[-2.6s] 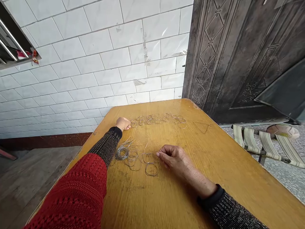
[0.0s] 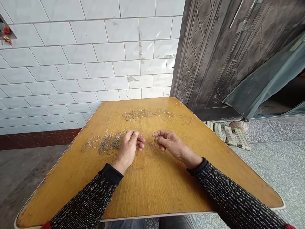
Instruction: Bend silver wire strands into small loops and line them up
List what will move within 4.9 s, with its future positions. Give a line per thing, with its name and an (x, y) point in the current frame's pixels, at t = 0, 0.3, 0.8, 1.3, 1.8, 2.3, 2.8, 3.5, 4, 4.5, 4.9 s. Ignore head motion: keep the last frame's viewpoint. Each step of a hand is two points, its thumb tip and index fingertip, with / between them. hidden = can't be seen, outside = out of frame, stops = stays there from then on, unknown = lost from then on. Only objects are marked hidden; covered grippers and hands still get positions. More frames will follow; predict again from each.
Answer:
thin silver wire strand: (148, 144) (147, 145) (148, 143) (151, 142) (151, 143) (151, 143) (151, 136) (150, 133) (151, 145) (151, 148) (149, 145)
left hand: (139, 132)/(139, 137) (146, 137)/(146, 141) (139, 131)/(142, 133) (150, 140)/(149, 137) (150, 143)/(149, 138) (149, 141)/(149, 137) (149, 140)/(148, 137) (146, 138)/(145, 139) (151, 146)/(150, 147) (148, 147)/(150, 150) (148, 144)/(148, 145)
right hand: (155, 139)/(154, 139) (151, 146)/(149, 147) (154, 136)/(155, 139) (154, 139)/(151, 135) (155, 140)/(154, 144) (156, 142)/(155, 147) (154, 140)/(153, 142) (153, 134)/(152, 139) (161, 136)/(161, 138) (155, 140)/(156, 141) (152, 139)/(154, 140)

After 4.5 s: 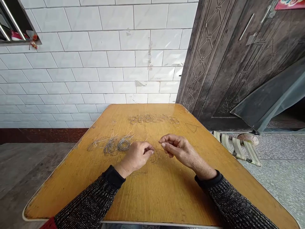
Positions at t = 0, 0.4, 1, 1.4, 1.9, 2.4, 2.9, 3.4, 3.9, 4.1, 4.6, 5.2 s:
thin silver wire strand: (156, 153) (154, 150) (159, 143) (159, 141) (152, 143) (150, 142) (151, 142) (153, 143) (157, 151) (157, 150) (154, 147) (156, 145)
left hand: (153, 152)/(155, 154) (153, 148)/(153, 150) (139, 133)/(153, 138) (146, 136)/(151, 135) (151, 140)/(150, 140) (149, 137)/(149, 143) (149, 137)/(149, 141) (150, 139)/(149, 144) (154, 148)/(152, 153) (153, 147)/(151, 150) (154, 143)/(152, 144) (156, 145)/(156, 147)
right hand: (161, 145)/(161, 146) (158, 144)/(159, 145) (163, 135)/(165, 141) (165, 134)/(165, 141) (158, 139)/(158, 145) (157, 142)/(156, 148) (159, 142)/(158, 148) (161, 139)/(161, 148) (161, 150)/(166, 156) (160, 149)/(162, 153) (156, 144)/(156, 147) (160, 144)/(156, 147)

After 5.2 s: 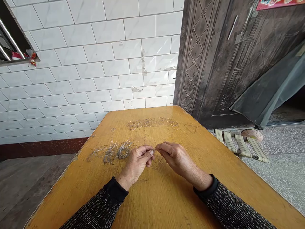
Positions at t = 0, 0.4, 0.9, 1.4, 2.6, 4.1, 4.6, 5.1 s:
thin silver wire strand: (155, 151) (156, 152) (151, 148) (148, 148) (157, 165) (154, 150) (154, 151) (153, 154)
left hand: (155, 151)/(156, 153) (156, 152)/(156, 156) (150, 148)/(150, 153) (148, 146)/(146, 149) (160, 164)/(160, 168) (152, 152)/(152, 146) (151, 153)/(151, 148) (148, 148)/(146, 154)
right hand: (159, 149)/(155, 152) (159, 151)/(156, 154) (155, 149)/(156, 150) (153, 151)/(152, 154) (159, 148)/(155, 147) (155, 153)/(158, 157) (157, 154)/(158, 158) (156, 158)/(159, 160)

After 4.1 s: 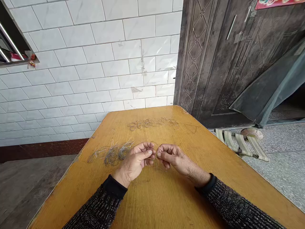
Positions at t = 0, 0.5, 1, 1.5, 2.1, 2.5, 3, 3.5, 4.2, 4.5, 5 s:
thin silver wire strand: (155, 151) (155, 151) (154, 154) (154, 159) (156, 155) (155, 151) (155, 151) (159, 159) (160, 165) (162, 168) (150, 151)
left hand: (153, 152)/(153, 147) (152, 154)/(152, 148) (150, 149)/(148, 155) (148, 150)/(146, 156) (150, 147)/(154, 154) (154, 151)/(154, 158) (155, 151)/(156, 158) (161, 159)/(159, 162) (161, 164)/(159, 168) (164, 165)/(160, 170) (151, 149)/(149, 157)
right hand: (157, 153)/(159, 158) (158, 155)/(160, 159) (157, 159)/(161, 161) (155, 161)/(159, 163) (158, 149)/(159, 155) (155, 151)/(158, 158) (155, 149)/(158, 157) (160, 144)/(163, 152) (159, 145)/(165, 154) (157, 147)/(163, 154) (152, 158)/(154, 164)

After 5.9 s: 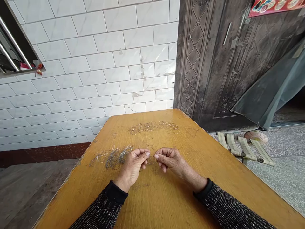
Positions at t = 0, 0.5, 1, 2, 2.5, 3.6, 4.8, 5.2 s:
thin silver wire strand: (150, 150) (124, 131) stops
left hand: (151, 153)/(150, 155) (122, 127)/(121, 128) unknown
right hand: (154, 154)/(158, 160) (153, 156)/(158, 164) (154, 159)/(159, 167) (158, 158)/(159, 159) (161, 160)/(161, 162) (154, 157)/(153, 160) (156, 152)/(154, 152) (157, 155)/(154, 154)

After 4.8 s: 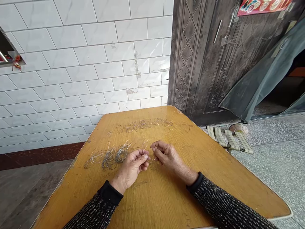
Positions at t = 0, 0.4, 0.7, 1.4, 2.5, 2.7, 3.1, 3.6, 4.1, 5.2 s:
thin silver wire strand: (149, 153) (149, 153) (149, 152) (148, 154) (145, 156) (149, 155) (149, 155) (149, 157) (150, 151) (150, 146)
left hand: (148, 155)/(147, 154) (147, 155)/(147, 153) (148, 156)/(149, 151) (149, 155)/(149, 154) (141, 151)/(141, 151) (142, 154)/(142, 153) (147, 159)/(147, 160) (147, 164)/(152, 167) (142, 151)/(147, 153) (144, 147)/(145, 147)
right hand: (153, 149)/(151, 150) (154, 152)/(151, 151) (154, 151)/(151, 152) (152, 153)/(149, 154) (151, 160)/(151, 163) (159, 148)/(156, 147) (159, 152)/(158, 152) (158, 150)/(158, 154) (156, 143)/(156, 146) (155, 142)/(154, 146)

